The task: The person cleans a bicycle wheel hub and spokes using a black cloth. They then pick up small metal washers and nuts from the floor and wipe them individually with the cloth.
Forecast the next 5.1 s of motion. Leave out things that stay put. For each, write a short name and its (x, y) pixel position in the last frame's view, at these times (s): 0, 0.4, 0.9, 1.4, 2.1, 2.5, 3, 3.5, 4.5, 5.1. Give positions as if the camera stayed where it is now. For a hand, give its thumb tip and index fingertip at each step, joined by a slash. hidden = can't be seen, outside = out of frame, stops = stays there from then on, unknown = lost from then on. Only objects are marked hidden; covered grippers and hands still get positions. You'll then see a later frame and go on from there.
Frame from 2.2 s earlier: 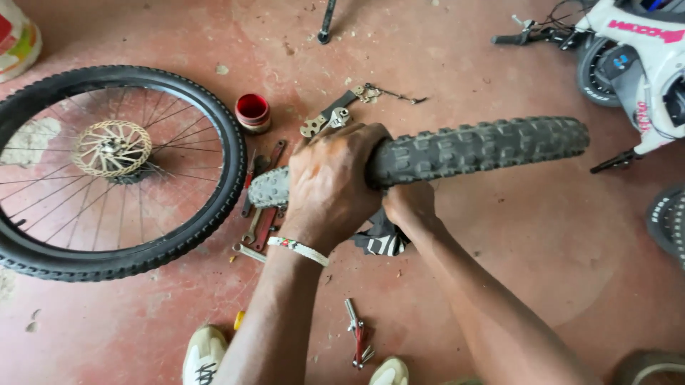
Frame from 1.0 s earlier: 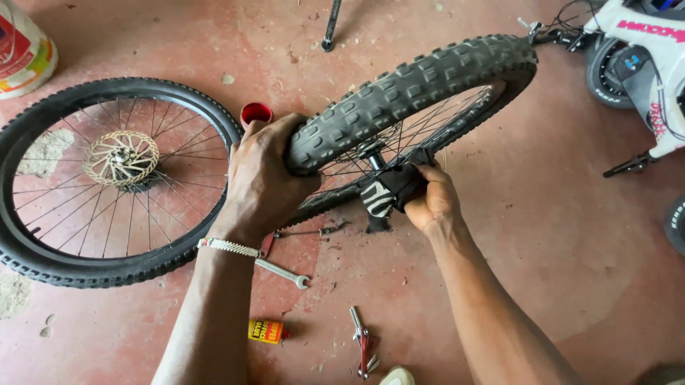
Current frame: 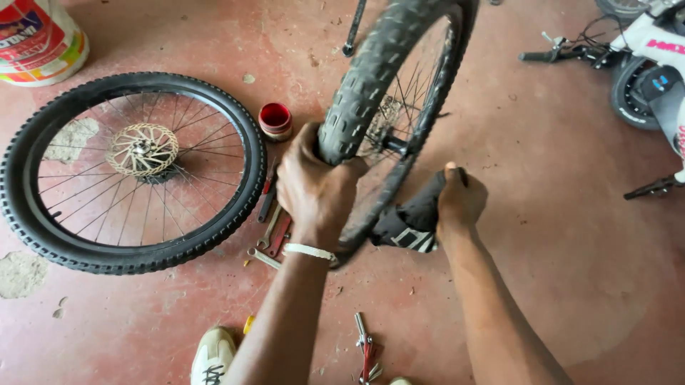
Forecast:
bicycle wheel with dusty knobby tire and black hub: (391, 128) (423, 183) (438, 213) (432, 191) stops
black cloth with white print: (415, 219) (493, 233) (419, 225) stops
round silver washer: hidden (295, 216) (295, 216) (295, 216) (294, 197) (298, 198) (303, 199) (307, 202) hidden hidden
left hand: (362, 166)/(341, 139) (410, 198)/(386, 194) (368, 218)/(357, 211) (340, 229)/(345, 224) (302, 208)/(297, 202) (301, 204)/(296, 208) (291, 219)/(290, 211) (297, 228)/(294, 219) (299, 204)/(302, 197) (292, 200)/(297, 194)
right hand: (452, 163)/(443, 183) (414, 160)/(437, 180) (302, 207)/(303, 205) (306, 205)/(311, 199) (301, 207)/(306, 199) (306, 204)/(299, 192) (308, 208)/(307, 202) (302, 211)/(307, 204) (302, 199)/(303, 193) (304, 200)/(308, 197)

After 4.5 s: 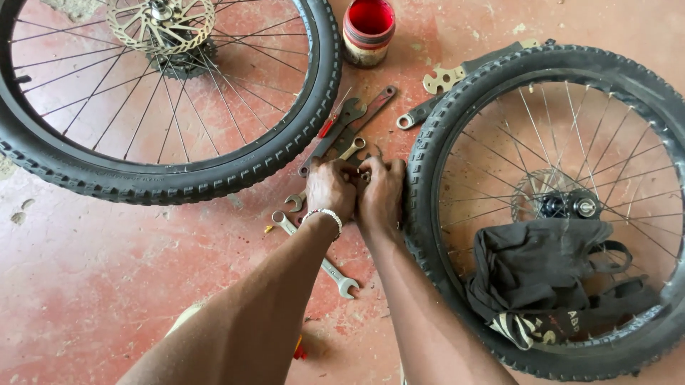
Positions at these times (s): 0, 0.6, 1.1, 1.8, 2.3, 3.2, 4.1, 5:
black cloth with white print: (544, 280) (544, 280) (544, 280) (544, 280) (559, 321) hidden hidden hidden
round silver washer: hidden (361, 180) (392, 163) (456, 128) (671, 131) hidden hidden hidden
round silver washer: hidden hidden hidden (467, 142) outside hidden hidden hidden
small dark metal nuts: hidden hidden hidden (427, 124) (574, 107) hidden hidden hidden
left hand: (352, 181)/(359, 172) (344, 172)/(353, 164) (342, 163)/(347, 166) (426, 85)/(455, 69) (572, 47)/(658, 19) unknown
right hand: (358, 175)/(363, 167) (363, 180)/(371, 177) (357, 186)/(363, 187) (523, 84)/(500, 78) (545, 294)/(542, 291) unknown

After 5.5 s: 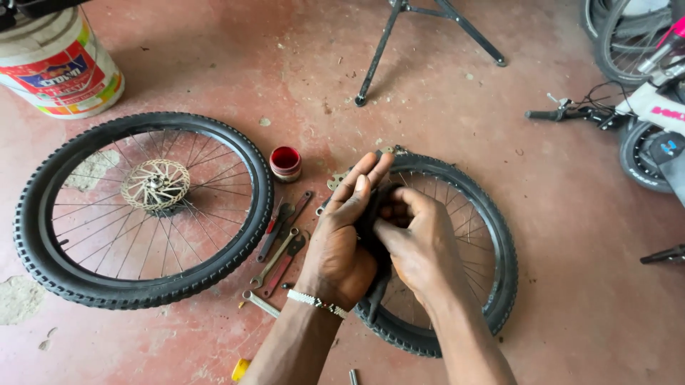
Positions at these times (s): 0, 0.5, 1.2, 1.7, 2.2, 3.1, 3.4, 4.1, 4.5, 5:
black cloth with white print: (377, 235) (400, 203) (400, 223) (420, 221) (431, 222) (440, 207) (439, 210) (437, 210) (430, 214) (427, 216)
round silver washer: hidden hidden hidden hidden (418, 190) (417, 181) (415, 181) (410, 180) (414, 186) (427, 178)
left hand: (363, 183)/(375, 156) (339, 175)/(360, 158) (345, 179)/(362, 166) (418, 207)/(399, 201) (428, 214)/(416, 179) (416, 199)/(416, 182) (409, 198)/(415, 198) (403, 183)/(404, 188) (413, 195)/(414, 192) (393, 180)/(401, 182)
right hand: (379, 224)/(372, 212) (410, 197)/(397, 195) (416, 207)/(400, 194) (424, 210)/(424, 188) (429, 210)/(423, 196) (419, 202)/(412, 183) (422, 205)/(423, 178) (449, 184)/(427, 186) (417, 193)/(421, 188) (441, 198)/(434, 190)

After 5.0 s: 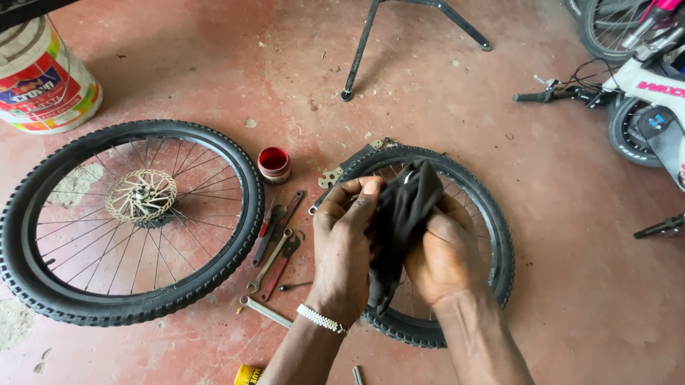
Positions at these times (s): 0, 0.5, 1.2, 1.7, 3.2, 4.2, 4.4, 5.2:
black cloth with white print: (402, 219) (413, 228) (409, 227) (401, 227) (402, 228) (417, 214) (407, 228) (416, 228)
round silver washer: (408, 178) (413, 193) (409, 187) hidden hidden (417, 181) hidden hidden
left hand: (371, 182)/(381, 183) (413, 201)/(419, 167) (403, 197)/(409, 171) (398, 195)/(398, 182) (408, 196)/(413, 196) (417, 205)/(410, 174) (419, 209)/(419, 176) (422, 218)/(417, 188)
right hand: (422, 197)/(415, 189) (419, 198)/(413, 186) (408, 196)/(410, 188) (412, 191)/(396, 196) (415, 179)/(405, 205) (428, 177)/(408, 181) (402, 191)/(392, 183) (432, 187)/(409, 193)

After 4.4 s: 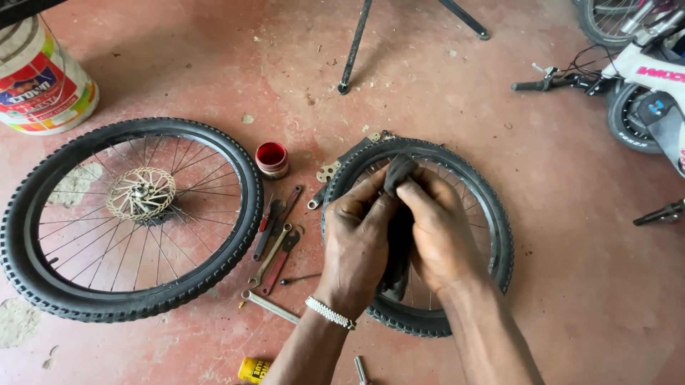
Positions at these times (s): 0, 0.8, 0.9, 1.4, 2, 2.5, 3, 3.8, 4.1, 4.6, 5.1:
black cloth with white print: (399, 219) (409, 219) (408, 222) (390, 228) (385, 227) (373, 243) (375, 223) (395, 211) (390, 220) (407, 215) (380, 244)
round silver washer: hidden hidden hidden hidden hidden hidden hidden (389, 176) (378, 173) (360, 169) (340, 164)
small dark metal nuts: hidden hidden hidden hidden hidden hidden hidden hidden hidden (358, 203) (343, 186)
left hand: (409, 199)/(409, 165) (413, 208)/(408, 178) (412, 195)/(410, 174) (383, 172)/(384, 172) (379, 173)/(392, 186) (344, 172)/(350, 189) (374, 173)/(379, 202) (383, 168)/(385, 156) (385, 180)/(382, 180) (347, 168)/(358, 174) (326, 164)/(361, 161)
right hand: (393, 181)/(383, 174) (424, 177)/(400, 183) (426, 170)/(401, 181) (396, 167)/(375, 192) (399, 164)/(373, 193) (353, 201)/(367, 180) (393, 171)/(392, 189) (419, 162)/(403, 167) (398, 168)/(389, 169) (433, 147)/(410, 168) (347, 232)/(340, 210)

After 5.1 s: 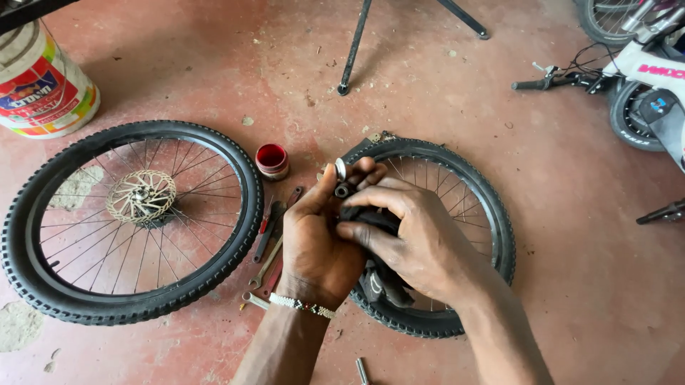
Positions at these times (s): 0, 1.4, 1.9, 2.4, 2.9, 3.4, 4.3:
black cloth with white print: (380, 248) (410, 224) (394, 225) (391, 220) (395, 221) (388, 228) (389, 235)
round silver washer: hidden (402, 177) (394, 179) (388, 181) hidden hidden (388, 186)
left hand: (326, 168)/(361, 165) (400, 187)/(398, 190) (392, 200)/(392, 191) (388, 196)/(372, 178) (390, 191)/(387, 157) (379, 181)/(384, 161) (382, 184)/(394, 187)
right hand: (347, 236)/(340, 214) (465, 170)/(456, 169) (385, 180)/(380, 177) (404, 182)/(393, 179) (403, 164)/(393, 186) (379, 171)/(381, 181) (395, 164)/(396, 199)

